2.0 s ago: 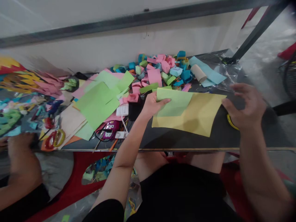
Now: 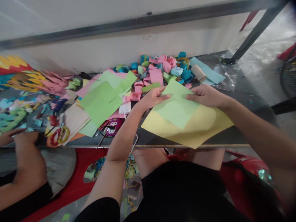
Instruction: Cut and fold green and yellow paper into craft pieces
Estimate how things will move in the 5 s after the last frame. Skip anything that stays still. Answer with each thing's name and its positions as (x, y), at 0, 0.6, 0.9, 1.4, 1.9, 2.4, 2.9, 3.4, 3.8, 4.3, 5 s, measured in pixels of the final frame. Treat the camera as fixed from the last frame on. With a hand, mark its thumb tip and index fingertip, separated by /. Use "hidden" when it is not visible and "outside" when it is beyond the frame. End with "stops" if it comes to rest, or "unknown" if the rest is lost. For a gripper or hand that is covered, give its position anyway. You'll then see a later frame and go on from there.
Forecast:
large yellow paper sheet: (197, 123) (199, 116) (201, 111) (190, 73) (186, 61) (177, 64) (175, 62) (169, 59) (172, 56) (172, 66) (173, 62)
small light green paper square: (177, 105) (174, 107) (175, 117) (170, 105) (170, 100) (170, 96) (169, 95) stops
left hand: (173, 97)/(172, 97) (168, 95)/(166, 90) (178, 112)/(167, 104) (166, 96)/(160, 101) (164, 93)/(162, 97) (164, 91)/(163, 92) (163, 90)/(162, 92) (161, 89)/(161, 91) (160, 86)/(161, 90) (162, 88)/(162, 92) (163, 89)/(163, 91)
right hand: (182, 101)/(190, 104) (186, 102)/(197, 99) (176, 104)/(182, 99) (199, 99)/(201, 95) (203, 90)/(199, 96) (188, 100)/(190, 99) (189, 97)/(191, 97) (183, 100)/(182, 103) (185, 98)/(185, 105) (182, 99)/(183, 106) (183, 99)/(185, 109)

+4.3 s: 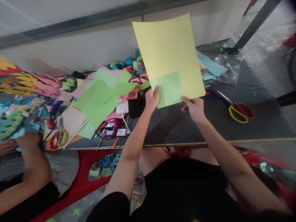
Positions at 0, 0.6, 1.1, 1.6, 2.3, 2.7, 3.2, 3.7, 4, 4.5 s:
large yellow paper sheet: (169, 59) (170, 54) (173, 58) (173, 70) (169, 67) (161, 65) (148, 58) (150, 57) stops
small light green paper square: (167, 89) (168, 89) (169, 91) (170, 96) (168, 95) (166, 94) (160, 90) (163, 90) stops
scissors with yellow and red handles: (234, 107) (234, 107) (234, 107) (234, 107) (233, 106) (233, 109) (203, 113) (191, 109) stops
left hand: (159, 84)/(159, 89) (161, 86)/(161, 88) (165, 90)/(164, 91) (168, 95)/(166, 94) (165, 96)/(164, 94) (163, 94)/(162, 92) (156, 91)/(156, 90) (159, 92)/(159, 91) stops
right hand: (181, 95)/(183, 102) (183, 96)/(184, 106) (184, 97)/(184, 104) (187, 99)/(187, 107) (237, 113)/(239, 106) (237, 119)/(238, 115) (201, 119)/(199, 121) (187, 113)/(191, 118) stops

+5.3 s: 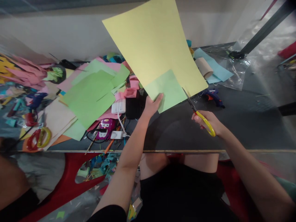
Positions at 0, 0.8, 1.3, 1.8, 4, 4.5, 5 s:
right hand: (191, 116)/(195, 122) (192, 118)/(195, 121) (193, 118)/(196, 121) (193, 117)/(196, 121) (190, 116)/(201, 124) (191, 115)/(201, 124) (192, 119)/(195, 123)

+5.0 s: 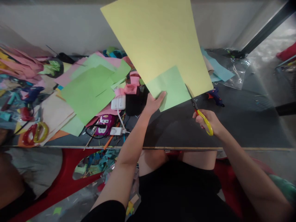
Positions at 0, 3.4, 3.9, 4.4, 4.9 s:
large yellow paper sheet: (160, 44) (176, 54) (175, 56) (182, 60) (178, 59)
small light green paper square: (169, 88) (176, 93) stops
left hand: (165, 91)/(164, 89) (172, 95)/(170, 94) (172, 96)/(170, 94) stops
right hand: (192, 116)/(195, 120) (190, 114)/(197, 117) (198, 111)/(193, 115) (205, 106)/(190, 118) (200, 107)/(191, 118)

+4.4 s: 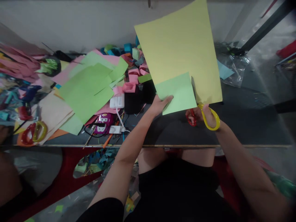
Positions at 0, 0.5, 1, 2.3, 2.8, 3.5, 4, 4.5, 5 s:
scissors with yellow and red handles: (200, 109) (198, 110) (204, 107) (201, 100) stops
right hand: (204, 103)/(190, 115) (199, 105)/(190, 116) (209, 103)/(198, 115) (190, 112)/(195, 107) (190, 109)/(198, 109) (192, 111)/(199, 110) (192, 111)/(199, 109) stops

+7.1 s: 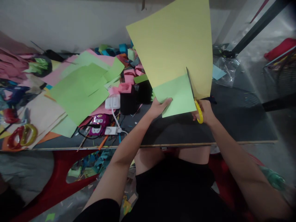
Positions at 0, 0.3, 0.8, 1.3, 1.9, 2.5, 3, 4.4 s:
large yellow paper sheet: (176, 53) (177, 53) (177, 53) (183, 50) (207, 46) (221, 55) (214, 52) (213, 48)
small light green paper square: (175, 96) (175, 96) (175, 96) (175, 97) (168, 97) (164, 94) (164, 91) (160, 89)
scissors with yellow and red handles: (195, 100) (195, 100) (195, 100) (200, 102) (208, 103) (212, 107) (210, 105) (206, 101)
left hand: (171, 98)/(168, 92) (172, 98)/(169, 93) (172, 98)/(169, 93) (170, 99)/(169, 96) (163, 95)/(162, 91) (160, 90)/(161, 86) (157, 86)/(158, 81) (157, 93)/(161, 86)
right hand: (190, 110)/(192, 110) (187, 110)/(193, 110) (185, 110)/(193, 110) (199, 107)/(197, 110) (202, 111)/(203, 112) (207, 117)/(212, 116) (208, 117)/(209, 113) (207, 110)/(203, 109)

